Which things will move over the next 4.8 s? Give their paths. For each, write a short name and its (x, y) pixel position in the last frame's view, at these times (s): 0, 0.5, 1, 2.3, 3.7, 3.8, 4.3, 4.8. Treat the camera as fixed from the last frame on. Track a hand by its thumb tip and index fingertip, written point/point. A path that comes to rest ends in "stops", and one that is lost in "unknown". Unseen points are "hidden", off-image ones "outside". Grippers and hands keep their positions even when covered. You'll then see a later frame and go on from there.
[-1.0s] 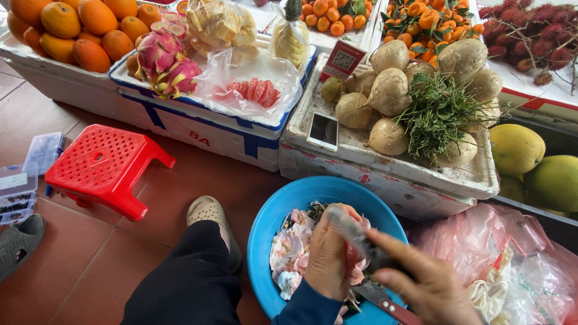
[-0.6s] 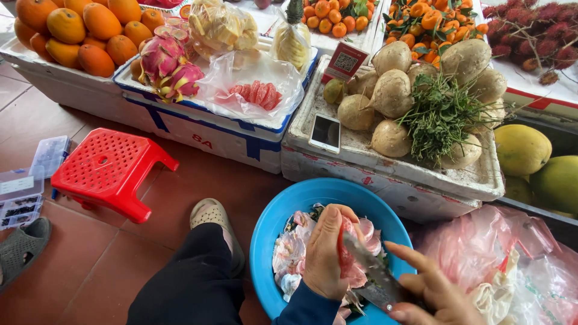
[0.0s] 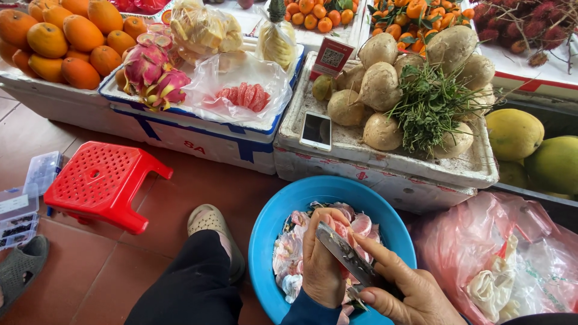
steel knife with dark handle: (352, 260) (350, 254) (394, 244) hidden hidden hidden hidden hidden
pink pomelo segment: (342, 257) (345, 262) (334, 248) (306, 221) (245, 87) (248, 89) (238, 88) (241, 90)
clear plastic bag of pomelo segments: (238, 91) (238, 91) (238, 91) (238, 91) (208, 87) (206, 88) (204, 87) (201, 88)
left hand: (324, 218)/(347, 228) (333, 219)/(350, 235) (320, 212)/(340, 227) (268, 206)/(302, 204) (174, 107)/(183, 96) (172, 107)/(181, 95) (173, 101)/(181, 92) (170, 100)/(179, 90)
right hand: (364, 296)/(360, 235) (368, 287)/(357, 242) (396, 235)/(389, 209) (315, 227)/(312, 206) (236, 81)/(238, 74) (239, 84)/(243, 75) (230, 84)/(234, 76) (232, 89)/(244, 82)

